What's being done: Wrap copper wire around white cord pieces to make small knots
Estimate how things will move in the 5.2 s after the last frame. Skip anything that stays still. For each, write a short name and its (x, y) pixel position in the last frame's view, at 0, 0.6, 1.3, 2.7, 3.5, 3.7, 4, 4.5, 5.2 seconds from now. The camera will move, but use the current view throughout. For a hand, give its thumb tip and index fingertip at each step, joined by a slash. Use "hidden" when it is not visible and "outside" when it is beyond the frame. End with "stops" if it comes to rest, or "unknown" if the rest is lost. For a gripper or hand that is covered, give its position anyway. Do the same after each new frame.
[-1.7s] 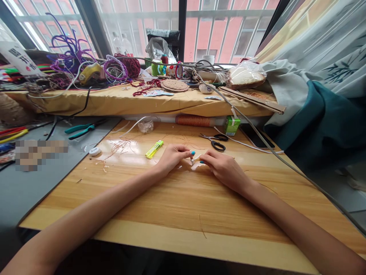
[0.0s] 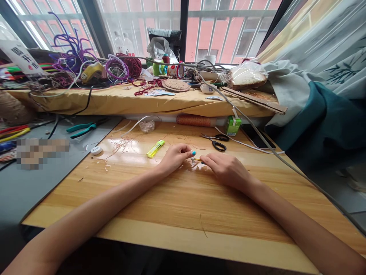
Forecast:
white cord bundle: (193, 160) (193, 161) (195, 163) (189, 149) (203, 154) (202, 154) (203, 155) stops
thin yellow craft tool: (198, 160) (200, 164) (201, 166) hidden (228, 155) stops
left hand: (195, 153)/(191, 157) (196, 154)/(192, 158) (197, 157)/(195, 160) (190, 143)/(186, 151) (198, 157)/(200, 158) (198, 158)/(201, 159) (201, 159)/(200, 149) (199, 155)/(199, 155) (199, 160)/(201, 161)
right hand: (207, 163)/(202, 161) (211, 160)/(203, 163) (206, 162)/(203, 166) (221, 144)/(219, 144) (203, 159)/(199, 162) (202, 159)/(199, 162) (202, 160)/(199, 162) (203, 159)/(201, 162) (201, 162)/(202, 167)

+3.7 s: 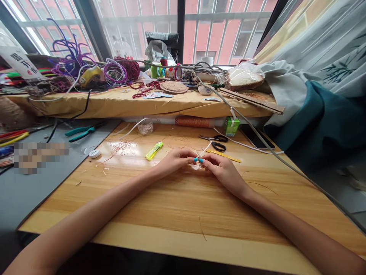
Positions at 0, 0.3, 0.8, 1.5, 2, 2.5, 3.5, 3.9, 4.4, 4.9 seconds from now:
white cord bundle: (201, 155) (201, 157) (201, 158) (201, 159) (200, 165) (198, 166) (195, 162) (195, 161) (193, 153) (200, 162)
left hand: (196, 159)/(199, 161) (199, 161)/(199, 151) (198, 157)/(197, 157) (198, 161)/(199, 162) (197, 164)/(199, 164) (198, 163)/(200, 162) (193, 158)/(195, 153) (194, 155)/(196, 150) (197, 154)/(196, 153) (202, 161)/(201, 160)
right hand: (201, 161)/(198, 164) (201, 161)/(198, 164) (202, 161)/(199, 164) (199, 163)/(201, 169) (200, 164)/(198, 166) (200, 166)/(197, 170) (200, 166)/(196, 168) (200, 170)/(194, 169) (201, 167)/(196, 167) (204, 162)/(201, 161)

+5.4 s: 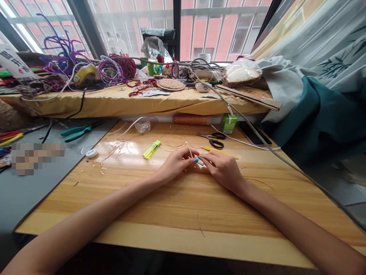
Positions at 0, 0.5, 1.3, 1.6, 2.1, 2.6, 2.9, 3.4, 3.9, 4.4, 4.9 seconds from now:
white cord bundle: (193, 156) (194, 157) (193, 158) (195, 157) (197, 154) (195, 153) (196, 157) (202, 157) (200, 156) (201, 153) (198, 152)
left hand: (197, 159)/(198, 155) (197, 160)/(199, 158) (196, 157)/(195, 158) (194, 152)/(197, 158) (193, 159)/(200, 157) (197, 157)/(196, 159) (196, 159)/(194, 160) (198, 162)/(195, 167) (197, 158)/(196, 164) (196, 160)/(200, 162) (194, 155)/(196, 155)
right hand: (202, 159)/(197, 159) (202, 159)/(199, 161) (198, 161)/(193, 163) (199, 160)/(193, 162) (200, 155)/(196, 159) (200, 156)/(196, 157) (200, 155)/(197, 159) (207, 148)/(203, 152) (205, 150)/(202, 154) (208, 148)/(203, 150) (201, 154)/(199, 145)

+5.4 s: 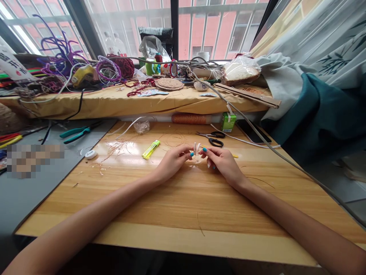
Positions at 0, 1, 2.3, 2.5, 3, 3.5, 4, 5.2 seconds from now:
white cord bundle: (197, 150) (187, 151) (197, 186) (198, 187) (198, 188) (199, 189) (197, 190) (215, 149)
thin copper wire strand: (192, 147) (199, 151) (188, 152) (188, 152) (188, 152) (188, 152) (190, 155) (202, 131)
left hand: (192, 154)/(198, 150) (189, 148)/(193, 148) (144, 139)/(149, 139) (168, 135)/(167, 132) (177, 130)/(179, 131) (177, 126)/(172, 132) (183, 147)/(182, 149) (186, 125)/(193, 125)
right hand: (203, 149)/(200, 157) (209, 143)/(203, 146) (194, 182)/(188, 187) (195, 183)/(188, 189) (194, 183)/(188, 188) (195, 184)/(188, 189) (193, 187)/(187, 191) (217, 146)/(207, 149)

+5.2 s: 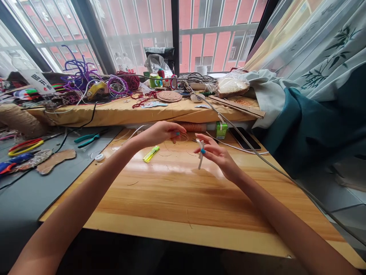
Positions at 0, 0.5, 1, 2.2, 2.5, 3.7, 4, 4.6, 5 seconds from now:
white cord bundle: (201, 154) (204, 153) (215, 142) (215, 142) (220, 137) (216, 140) (212, 143) (210, 145) (209, 146)
thin copper wire strand: (186, 140) (189, 149) (197, 137) (200, 142) (202, 135) (196, 138) (194, 140) (194, 148) (192, 151)
left hand: (179, 134)/(186, 134) (196, 142)/(200, 141) (182, 147)/(183, 142) (170, 133)/(171, 135) (148, 144)/(145, 140) (141, 146)/(140, 145) (178, 163)/(172, 149) (145, 134)/(145, 135) (135, 134)/(141, 133)
right hand: (202, 151)/(195, 154) (205, 151)/(196, 151) (215, 139)/(208, 140) (216, 138)/(209, 140) (222, 133)/(215, 134) (216, 137)/(211, 139) (214, 140)/(208, 143) (210, 141)/(204, 144) (209, 143)/(203, 147)

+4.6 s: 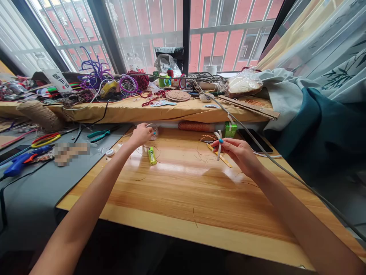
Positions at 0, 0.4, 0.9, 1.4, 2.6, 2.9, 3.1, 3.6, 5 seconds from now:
white cord bundle: (220, 145) (218, 146) (215, 149) (212, 161) (224, 141) (226, 139) (223, 141) (222, 141) (200, 127)
clear plastic wire spool: (152, 132) (156, 136) (156, 136) (156, 136) (184, 133) (156, 132) (167, 131) (158, 135) (161, 141)
thin copper wire strand: (204, 147) (203, 150) (201, 152) (195, 171) hidden hidden hidden hidden hidden
left hand: (153, 132)/(152, 133) (144, 131)/(149, 130) (147, 137)/(149, 137) (196, 161)/(202, 163) (181, 134)/(180, 136) (155, 132)/(158, 135) (165, 135)/(166, 138) (155, 140)/(155, 144) (154, 134)/(154, 138)
right hand: (220, 141)/(213, 144) (218, 143)/(212, 147) (215, 146)/(209, 150) (209, 159)/(205, 166) (223, 139)/(219, 142) (225, 138)/(221, 142) (223, 138)/(219, 143) (221, 139)/(217, 144) (200, 130)/(199, 134)

